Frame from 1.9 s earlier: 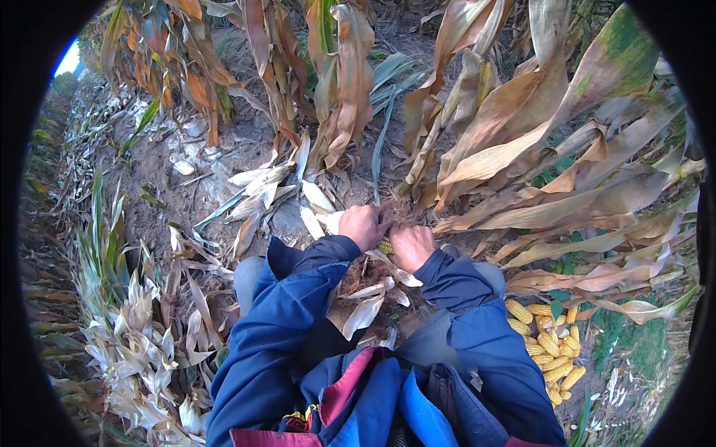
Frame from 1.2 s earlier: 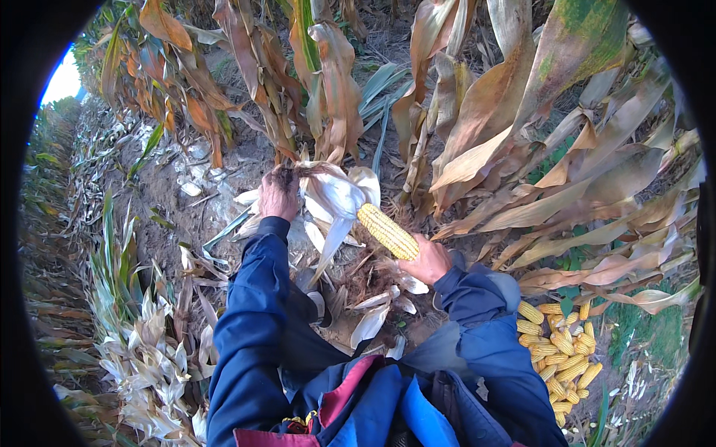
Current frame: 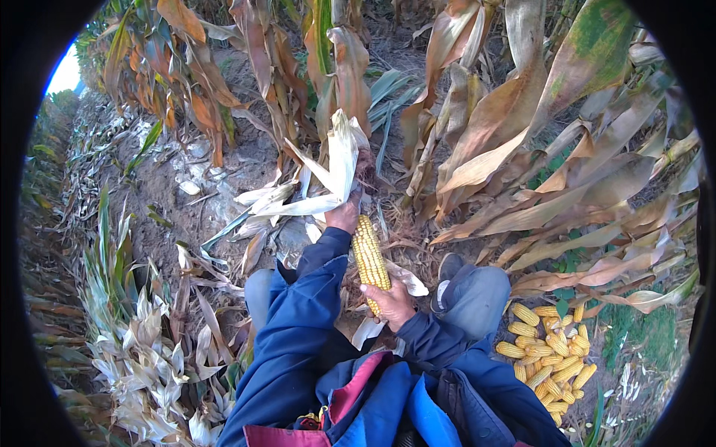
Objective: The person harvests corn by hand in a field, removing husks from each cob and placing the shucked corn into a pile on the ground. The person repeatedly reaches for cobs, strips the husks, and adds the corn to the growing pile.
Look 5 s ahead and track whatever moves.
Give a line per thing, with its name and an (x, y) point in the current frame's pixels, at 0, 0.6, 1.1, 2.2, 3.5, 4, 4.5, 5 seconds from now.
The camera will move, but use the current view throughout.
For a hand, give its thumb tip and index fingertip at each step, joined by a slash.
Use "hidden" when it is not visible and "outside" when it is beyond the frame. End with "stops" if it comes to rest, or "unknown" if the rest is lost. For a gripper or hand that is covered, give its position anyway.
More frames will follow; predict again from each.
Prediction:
yellow corn cob: (370, 261) (545, 295) hidden hidden hidden hidden hidden hidden
ear of corn: (321, 210) (321, 210) (321, 210) (311, 222) (380, 234) (394, 208) (419, 217) (427, 230)
corn husk with brown silk: (339, 170) (113, 261) hidden hidden hidden hidden hidden hidden
left hand: (359, 187)/(352, 182) (110, 260)/(120, 248) (240, 213)/(243, 214) (326, 241)/(328, 242) (360, 192)/(358, 195) (392, 203)/(392, 209) (366, 186)/(380, 202) (382, 219)/(381, 237)
right hand: (365, 286)/(365, 283) (553, 308)/(532, 303) (488, 234)/(486, 226) (431, 223)/(427, 221) (374, 272)/(385, 250) (380, 247)/(392, 238) (401, 226)/(399, 214) (431, 206)/(424, 212)

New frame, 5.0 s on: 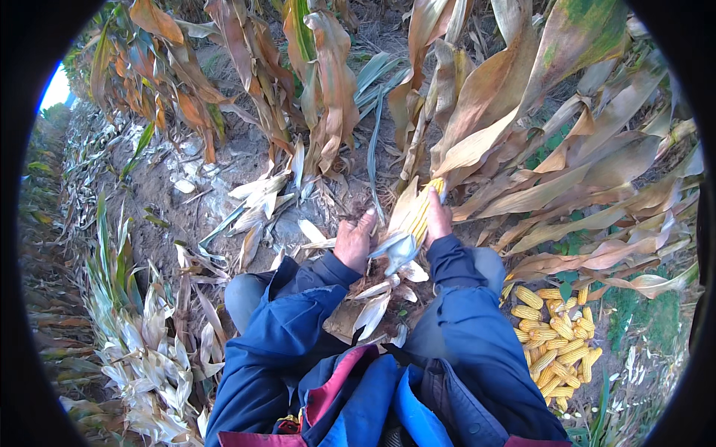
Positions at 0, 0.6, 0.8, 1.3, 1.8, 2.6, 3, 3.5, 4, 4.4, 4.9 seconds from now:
ear of corn: (421, 215) (422, 211) (409, 209) (367, 214) (347, 201) (345, 197) (351, 185) (483, 212) hidden hidden hidden
pale corn husk: hidden hidden hidden (425, 212) (426, 204) (423, 236) (422, 250) (416, 235) (410, 218) (112, 218) hidden
left hand: (372, 207)/(372, 225) (403, 273)/(394, 239) (408, 227)/(404, 211) (365, 199)/(365, 201) (345, 190)/(343, 187) (340, 177)/(339, 177) (371, 182)/(350, 165) (477, 242)/(481, 210) (410, 247)/(399, 214) (111, 243)/(121, 229) (240, 253)/(240, 254)
right hand: (425, 189)/(418, 196) (440, 182)/(445, 175) (423, 192)/(422, 186) (443, 187)/(436, 188) (391, 216)/(394, 186) (365, 238)/(371, 216) (369, 257)/(368, 249) (364, 263)/(362, 256) (415, 198)/(419, 183) (438, 194)/(447, 182) (419, 202)/(422, 195)

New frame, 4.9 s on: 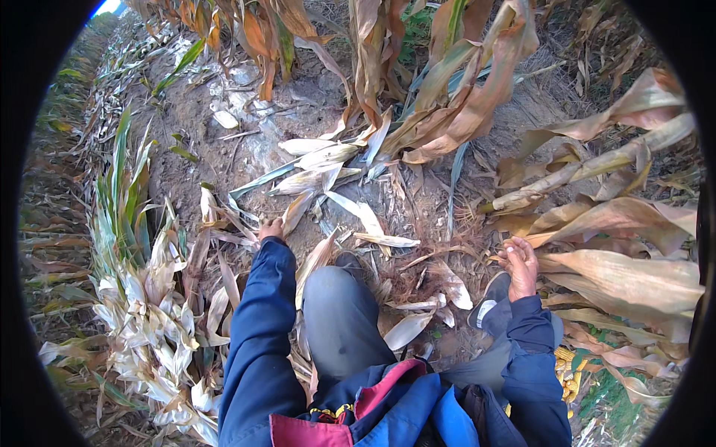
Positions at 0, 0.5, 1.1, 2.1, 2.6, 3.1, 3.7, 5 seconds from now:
long ear of corn: (305, 181) (305, 181) (336, 196) (454, 248) (470, 251) (483, 250) (489, 226) (466, 254)
pale corn husk: hidden hidden hidden hidden hidden hidden (456, 361) (468, 326)
left hand: (279, 219)/(277, 218) (292, 194)/(286, 181) (316, 219)/(308, 204) (432, 190)/(408, 203) (477, 242)/(463, 245) (498, 222)/(494, 229) (509, 272)/(504, 291) (478, 199)/(463, 190)
right hand: (509, 249)/(513, 240) (495, 251)/(497, 246) (466, 255)/(469, 244) (462, 297)/(492, 265) (464, 288)/(493, 254) (460, 288)/(498, 251) (495, 238)/(480, 224) (476, 301)/(474, 258)

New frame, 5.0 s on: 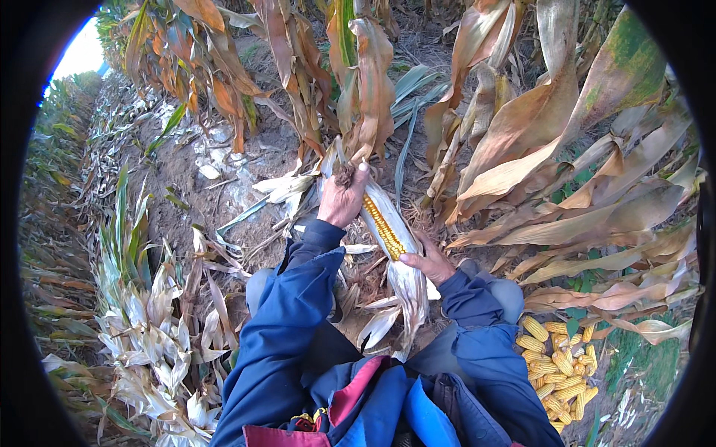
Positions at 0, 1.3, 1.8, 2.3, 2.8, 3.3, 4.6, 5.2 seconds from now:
long ear of corn: (384, 221) (384, 204) (389, 198) (421, 227) (309, 195) (356, 193) (592, 338) hidden
pale corn husk: (408, 288) (411, 283) (413, 273) (399, 301) (411, 272) (402, 290) (384, 261) (327, 187)
left hand: (365, 167)/(362, 169) (385, 245)/(371, 245) (350, 189)/(360, 194) (427, 227)/(413, 202) (267, 170)/(292, 170) (375, 197)/(351, 176) (494, 300)/(503, 259) (316, 221)/(301, 183)
right hand: (402, 258)/(402, 230) (418, 249)/(413, 218) (408, 254)/(413, 224) (386, 273)/(396, 259) (408, 251)/(423, 238) (391, 281)/(402, 233) (388, 268)/(392, 255) (415, 242)/(430, 203)

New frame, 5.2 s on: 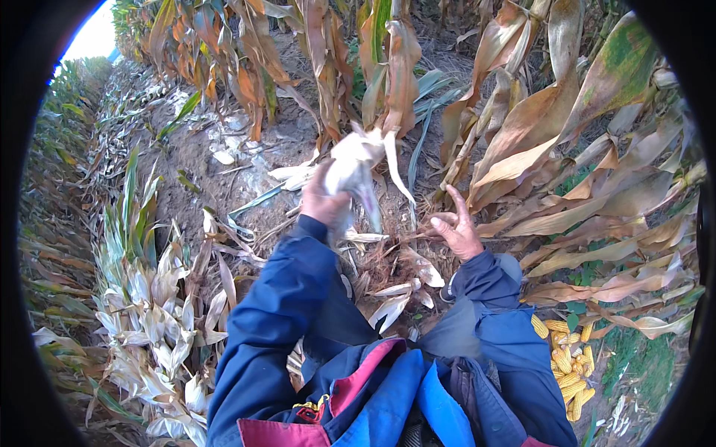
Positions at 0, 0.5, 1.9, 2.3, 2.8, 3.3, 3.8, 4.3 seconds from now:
plump ear of corn: (301, 178) (301, 178) (338, 192) (386, 176) (398, 201) (426, 204) (421, 208) (429, 193)
left hand: (343, 198)/(331, 162) (177, 235)/(166, 231) (343, 204)/(336, 194) (381, 169)/(383, 159) (375, 158)/(368, 175) (412, 193)/(401, 200) (413, 197)/(391, 198) (427, 240)/(424, 236)
right hand: (434, 222)/(448, 189) (487, 202)/(489, 195) (436, 214)/(437, 204) (384, 218)/(392, 196) (399, 240)/(403, 224) (427, 232)/(426, 221) (427, 231)/(425, 222) (443, 215)/(427, 216)

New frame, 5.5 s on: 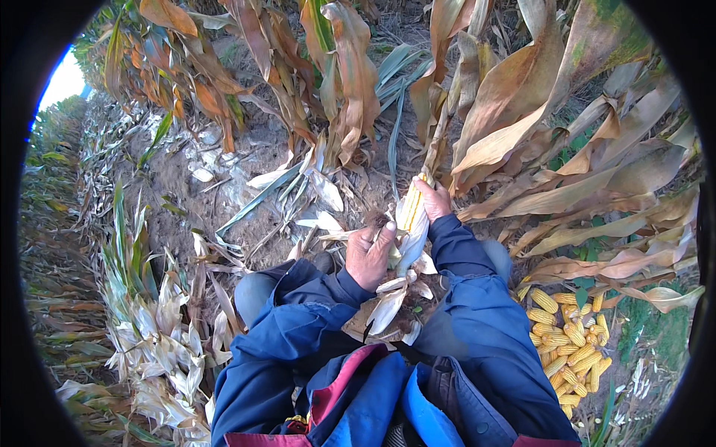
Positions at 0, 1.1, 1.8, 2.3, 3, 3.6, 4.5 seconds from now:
plump ear of corn: (414, 215) (414, 204) (417, 186) (388, 147) (398, 170) (432, 194) (436, 187)
left hand: (392, 225)/(398, 240) (424, 257)/(423, 242) (412, 239)/(394, 226) (380, 202)/(371, 172) (388, 220)/(374, 196) (397, 206)/(395, 205) (413, 223)/(390, 215)
right hand: (414, 180)/(414, 182) (435, 170)/(420, 172) (434, 156)/(423, 154) (398, 178)/(395, 174) (409, 183)/(421, 167) (429, 185)/(428, 180) (428, 178)/(447, 161)

